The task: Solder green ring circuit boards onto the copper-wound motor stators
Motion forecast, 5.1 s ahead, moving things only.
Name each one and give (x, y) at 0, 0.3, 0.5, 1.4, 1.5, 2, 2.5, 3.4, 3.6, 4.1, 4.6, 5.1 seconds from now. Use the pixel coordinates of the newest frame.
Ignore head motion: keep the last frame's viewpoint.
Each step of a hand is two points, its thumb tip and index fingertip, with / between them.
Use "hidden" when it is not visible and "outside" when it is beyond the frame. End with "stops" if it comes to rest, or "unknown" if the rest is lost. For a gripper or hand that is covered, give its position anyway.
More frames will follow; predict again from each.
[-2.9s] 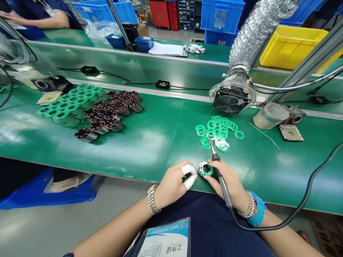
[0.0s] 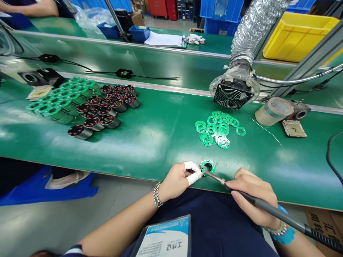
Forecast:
soldering iron: (257, 202) (259, 203) (258, 202) (259, 201) (263, 200) (306, 131) (228, 174) (217, 173) stops
left hand: (203, 175)/(200, 178) (202, 174)/(200, 178) (203, 174)/(200, 178) (202, 174)/(201, 177) (202, 174)/(201, 178) (204, 175)/(201, 179) (202, 175)/(200, 176) (194, 169)/(194, 166) (191, 170)/(194, 167) (195, 167)/(195, 168) (196, 164)/(194, 171) (204, 165)/(196, 170)
right hand: (234, 192)/(225, 187) (235, 191)/(225, 187) (234, 192)/(224, 188) (237, 192)/(228, 187) (239, 191)/(231, 187) (293, 120)/(296, 115) (210, 177)/(212, 161) (205, 169)/(203, 160) (205, 169)/(203, 161) stops

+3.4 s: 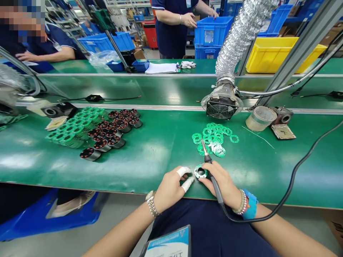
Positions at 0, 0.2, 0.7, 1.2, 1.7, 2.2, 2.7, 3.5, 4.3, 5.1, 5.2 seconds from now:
left hand: (193, 178)/(193, 175) (190, 180)/(193, 177) (193, 176)/(194, 177) (194, 174)/(193, 181) (202, 173)/(195, 179) (194, 171)/(194, 176) (191, 175)/(193, 170) (191, 173)/(194, 173) (196, 170)/(193, 171) (197, 168)/(194, 159) (198, 167)/(196, 161)

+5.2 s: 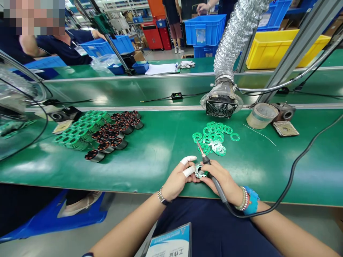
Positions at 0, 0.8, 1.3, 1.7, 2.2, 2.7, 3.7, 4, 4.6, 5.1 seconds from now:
soldering iron: (214, 179) (215, 176) (215, 175) (215, 176) (215, 176) (215, 176) (216, 177) (231, 168) (273, 144) (252, 148)
stator topped with green ring board: (200, 171) (197, 170) (198, 170) (200, 169) (198, 169) (201, 168) (201, 170) (203, 171) (184, 103) (178, 95)
left hand: (197, 167)/(196, 160) (195, 173)/(197, 169) (196, 170)/(195, 174) (195, 170)/(197, 171) (195, 172)/(195, 174) (196, 168)/(194, 171) (200, 165)/(197, 164) (206, 187)/(205, 163) (190, 109)/(184, 104) (185, 103)/(175, 93)
right hand: (203, 176)/(200, 171) (205, 178)/(202, 170) (204, 177)/(202, 169) (204, 177)/(202, 169) (204, 177)/(201, 170) (204, 178)/(202, 169) (204, 178)/(201, 169) (217, 167)/(217, 157) (260, 137)/(260, 135) (242, 144)/(242, 141)

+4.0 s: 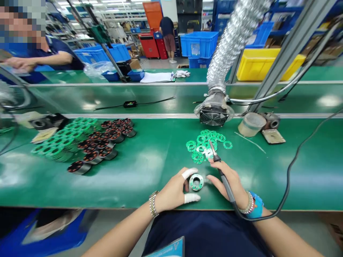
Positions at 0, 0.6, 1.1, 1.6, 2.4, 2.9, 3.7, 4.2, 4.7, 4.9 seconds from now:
soldering iron: (223, 178) (262, 153) (243, 156) (218, 162) (218, 163) (209, 180) (226, 196) (221, 187) (231, 185) (230, 185)
stator topped with green ring board: (196, 183) (178, 112) (173, 104) (147, 106) stops
copper-wound motor stator: (129, 132) (129, 132) (129, 132) (129, 132) (147, 143) (168, 172) (191, 190) (182, 184) stops
left hand: (199, 198)/(198, 173) (184, 117)/(178, 112) (179, 111)/(169, 102) (169, 156)/(168, 143) (151, 148)/(148, 148) (169, 180)/(166, 160) (196, 206)/(195, 187) (181, 191)/(189, 178) (180, 188)/(188, 174) (180, 188)/(187, 174)
right hand: (210, 176)/(210, 166) (250, 146)/(250, 143) (235, 152)/(234, 149) (211, 162)/(213, 153) (209, 161)/(212, 152) (201, 181)/(197, 172) (213, 192)/(209, 191) (209, 184)/(206, 181) (216, 184)/(210, 181) (215, 184)/(209, 182)

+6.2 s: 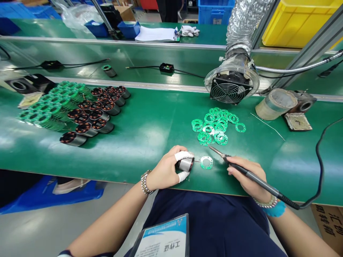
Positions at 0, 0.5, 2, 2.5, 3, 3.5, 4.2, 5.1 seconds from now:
soldering iron: (249, 174) (242, 176) (215, 170) (212, 167) (215, 166) (218, 168) (226, 167) (221, 168)
copper-wound motor stator: (186, 164) (195, 165) (193, 170) (192, 171) (193, 171) (199, 170) stops
green ring circuit board: (206, 163) (220, 166) (202, 161) (199, 167) stops
left hand: (185, 170)/(194, 157) (199, 177)/(199, 159) (202, 176)/(197, 161) (200, 176)/(192, 162) (200, 177)/(193, 161) (198, 173)/(197, 160) (200, 176)/(201, 160) (202, 177)/(202, 160)
right hand: (229, 168)/(225, 160) (227, 169)/(221, 163) (198, 170)/(200, 153) (194, 180)/(194, 158) (198, 180)/(198, 158) (202, 180)/(199, 158) (209, 162)/(208, 152) (211, 165)/(202, 156)

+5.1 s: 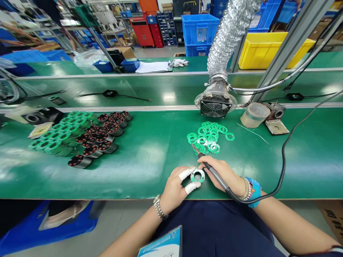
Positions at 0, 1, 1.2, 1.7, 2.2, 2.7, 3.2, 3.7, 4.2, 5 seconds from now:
soldering iron: (214, 172) (212, 176) (211, 177) (204, 180) (223, 181) (233, 184) (221, 179) (212, 180) (204, 180) (236, 189)
left hand: (199, 184)/(198, 168) (186, 179)/(188, 178) (195, 174)/(194, 175) (196, 176)/(193, 177) (192, 174)/(189, 175) (192, 172)/(188, 174) (192, 172)/(188, 173) (191, 184)/(193, 185) (196, 180)/(191, 180) (193, 176)/(189, 180)
right hand: (205, 171)/(197, 163) (200, 177)/(196, 168) (200, 179)/(196, 167) (197, 176)/(187, 173) (208, 177)/(201, 172) (212, 181)/(204, 178) (206, 176)/(199, 171) (198, 184)/(196, 170) (196, 176)/(189, 173) (216, 184)/(208, 181)

